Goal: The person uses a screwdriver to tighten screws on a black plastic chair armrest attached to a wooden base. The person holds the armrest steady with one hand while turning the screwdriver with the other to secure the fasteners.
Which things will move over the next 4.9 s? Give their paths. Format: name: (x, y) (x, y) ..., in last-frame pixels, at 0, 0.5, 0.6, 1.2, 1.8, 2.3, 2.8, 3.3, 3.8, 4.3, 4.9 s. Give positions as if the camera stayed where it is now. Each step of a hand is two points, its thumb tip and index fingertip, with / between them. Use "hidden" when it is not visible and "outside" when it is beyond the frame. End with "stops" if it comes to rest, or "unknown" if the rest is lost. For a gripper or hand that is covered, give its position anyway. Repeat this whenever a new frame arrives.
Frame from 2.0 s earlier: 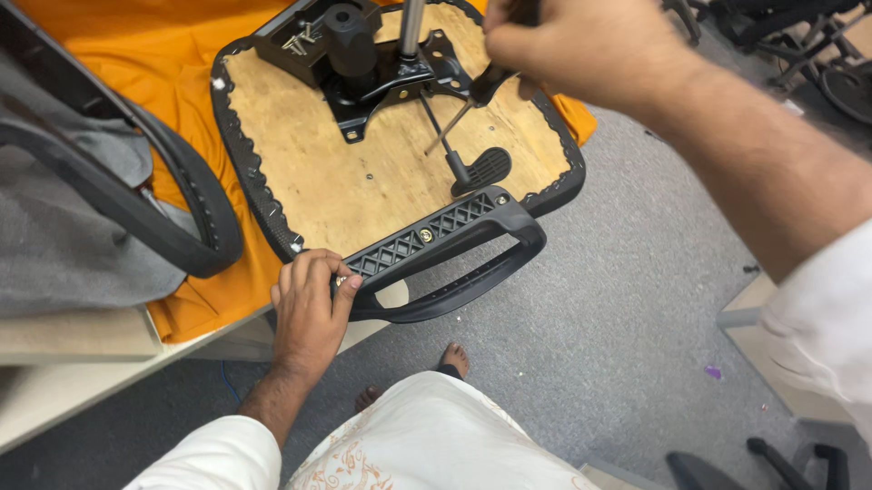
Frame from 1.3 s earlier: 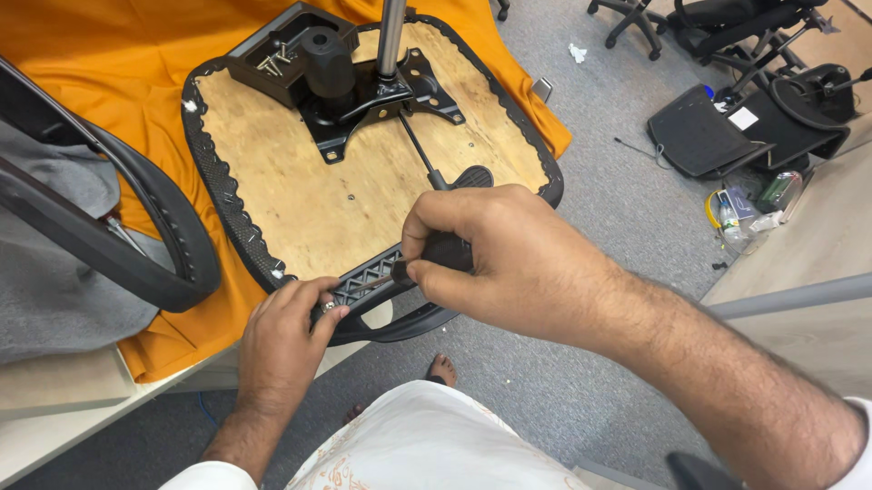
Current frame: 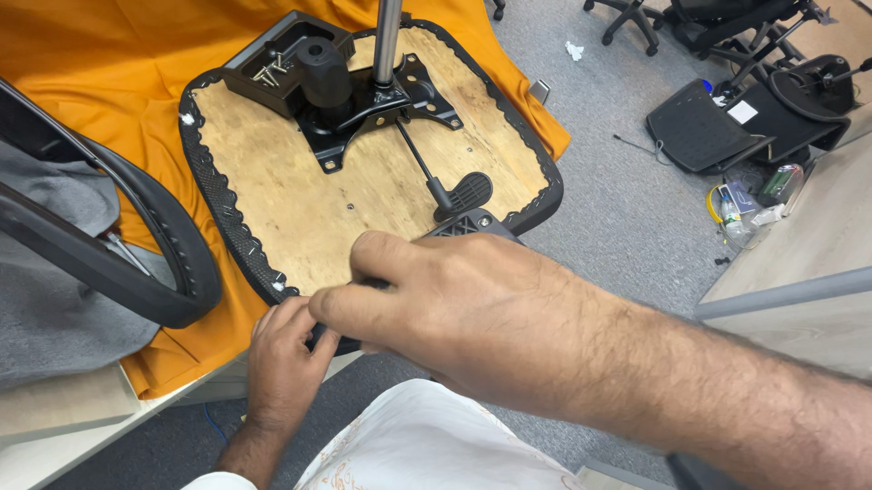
black-handled screwdriver: (365, 286) (365, 298) (365, 300) (364, 312) (362, 320) (363, 291) (364, 260) (342, 327) (351, 330) (414, 271) (386, 298)
left hand: (342, 323)/(332, 309) (340, 329)/(328, 318) (343, 326)/(329, 308) (342, 329)/(335, 311) (342, 325)/(333, 313) (336, 324)/(330, 321) (342, 327)/(331, 315) (341, 327)/(331, 320) (344, 325)/(338, 309) (353, 319)/(328, 283) (347, 314)/(326, 292)
right hand: (376, 339)/(313, 303) (371, 356)/(268, 285) (347, 345)/(278, 288) (359, 342)/(368, 283) (356, 349)/(315, 300) (383, 364)/(296, 322) (327, 346)/(304, 282) (337, 355)/(275, 302) (354, 352)/(323, 311) (413, 288)/(402, 255) (375, 313)/(363, 288)

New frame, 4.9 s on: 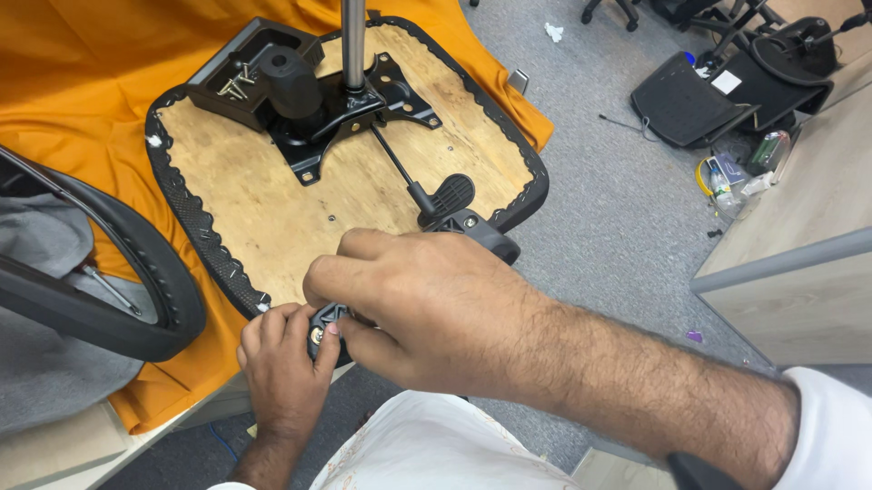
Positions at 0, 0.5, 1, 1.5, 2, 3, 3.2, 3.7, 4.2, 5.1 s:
black-handled screwdriver: (360, 317) (400, 305) (425, 260) (401, 284) (385, 318) (381, 308) (368, 340) (352, 355) (355, 341) (379, 349)
left hand: (336, 328)/(313, 308) (327, 323)/(319, 299) (343, 336)/(317, 312) (338, 338)/(326, 330) (337, 338)/(326, 329) (343, 336)/(329, 329) (343, 341)/(328, 332) stops
right hand: (349, 334)/(335, 309) (391, 330)/(375, 298) (419, 284)/(408, 230) (403, 294)/(397, 248) (383, 343)/(374, 301) (399, 342)/(399, 284) (364, 379)/(314, 323) (347, 399)/(250, 346) (360, 372)/(273, 329) (384, 347)/(333, 342)

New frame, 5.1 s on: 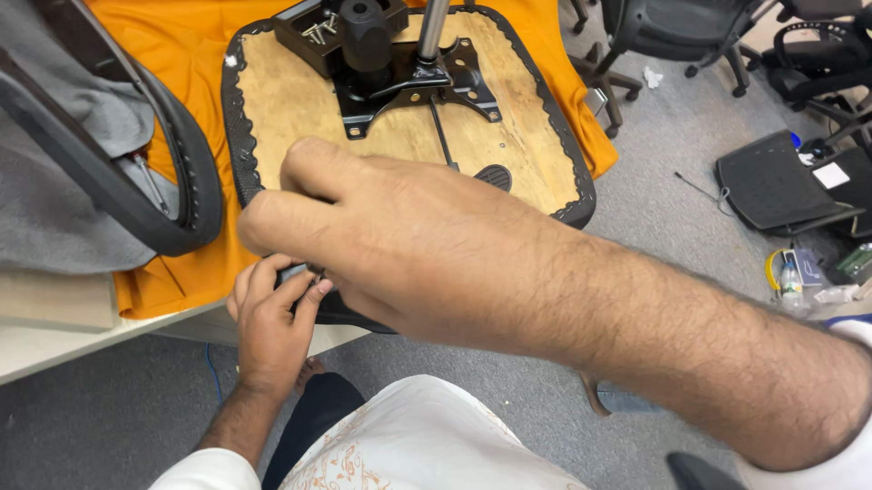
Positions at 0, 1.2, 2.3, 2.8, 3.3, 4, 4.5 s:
black-handled screwdriver: (322, 269) hidden hidden hidden hidden (340, 242) (301, 251)
left hand: (329, 290)/(318, 276) (328, 287)/(320, 264) (329, 286)/(321, 264) (332, 280)/(307, 255) (312, 275)/(302, 252) (324, 285)/(305, 272) (315, 283)/(308, 266)
right hand: (331, 273)/(273, 242) (320, 284)/(266, 207) (326, 278)/(279, 220) (309, 307)/(317, 247) (342, 293)/(279, 229) (322, 274)/(318, 199) (282, 282)/(225, 222)

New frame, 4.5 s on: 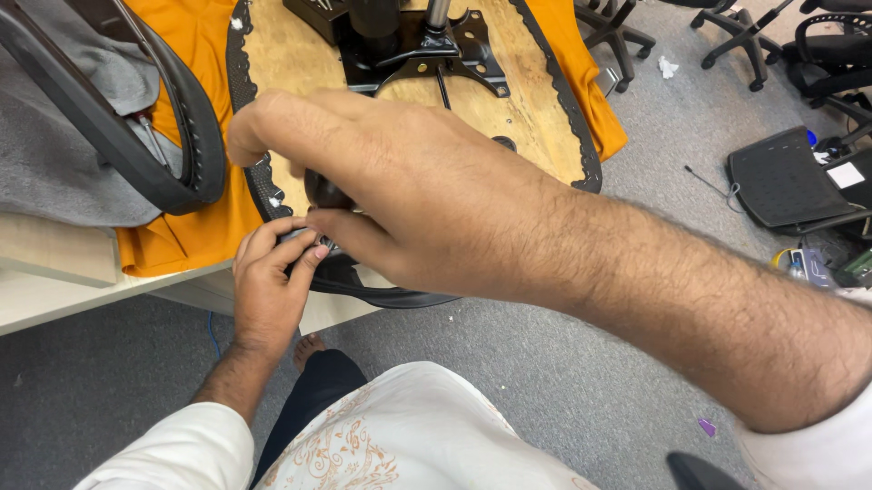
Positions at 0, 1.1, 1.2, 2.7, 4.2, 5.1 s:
black-handled screwdriver: (327, 193) (347, 206) hidden (405, 174) (350, 237) (341, 205)
right hand: (305, 225)/(256, 151) (341, 233)/(344, 168) (318, 259)/(271, 204) (401, 188)/(408, 148) (346, 271)/(365, 222) (353, 227)/(295, 164)

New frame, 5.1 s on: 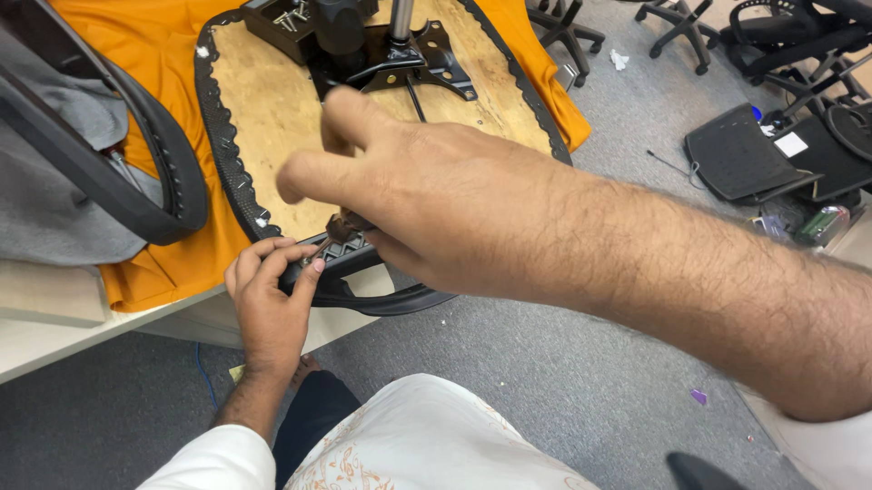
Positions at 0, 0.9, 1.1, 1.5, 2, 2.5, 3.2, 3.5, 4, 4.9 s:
black-handled screwdriver: (346, 225) (332, 238) (324, 240) (322, 250) (328, 240) (331, 238) (325, 242) (319, 243) (310, 246) (327, 219)
right hand: (360, 244)/(297, 191) (319, 267)/(324, 203) (297, 263)/(321, 206) (334, 272)/(325, 230) (358, 235)/(292, 195) (330, 254)/(303, 209) (313, 268)/(298, 230) (308, 268)/(294, 232) (295, 269)/(282, 236) (338, 233)/(249, 172)

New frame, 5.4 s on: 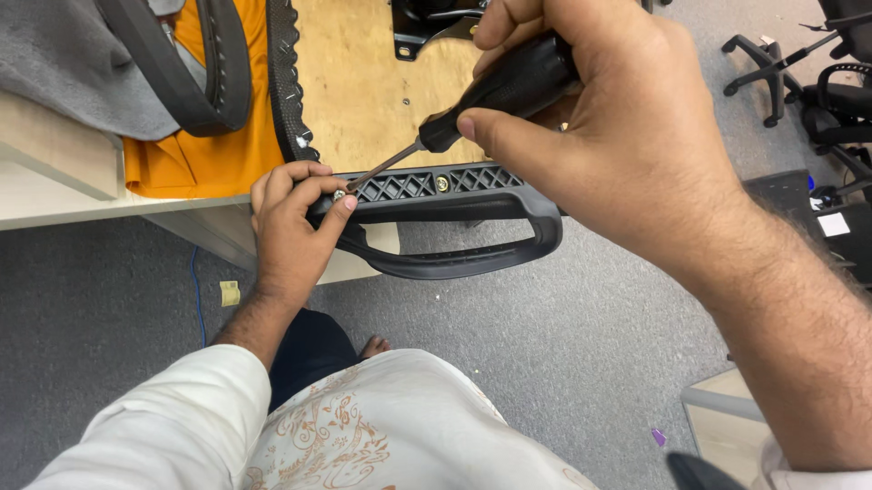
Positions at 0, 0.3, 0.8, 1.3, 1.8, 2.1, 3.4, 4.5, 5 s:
black-handled screwdriver: (480, 106) (461, 107) (445, 114) (430, 133) (374, 183) (375, 187) (329, 167) (375, 190) (406, 185)
left hand: (353, 204)/(343, 191) (357, 202)/(347, 191) (355, 204)/(347, 194) (353, 202)/(348, 190) (348, 202)/(351, 192) (346, 204)/(351, 193) (336, 201)/(345, 193) (341, 209)/(353, 203) (343, 208)/(354, 203)
right hand: (472, 117)/(493, 52) (444, 114)/(470, 45) (436, 123)/(459, 65) (420, 153)/(437, 94) (445, 231)/(428, 207) (447, 223)/(457, 219) (380, 213)/(317, 167) (367, 191)/(390, 196) (412, 176)/(423, 179)

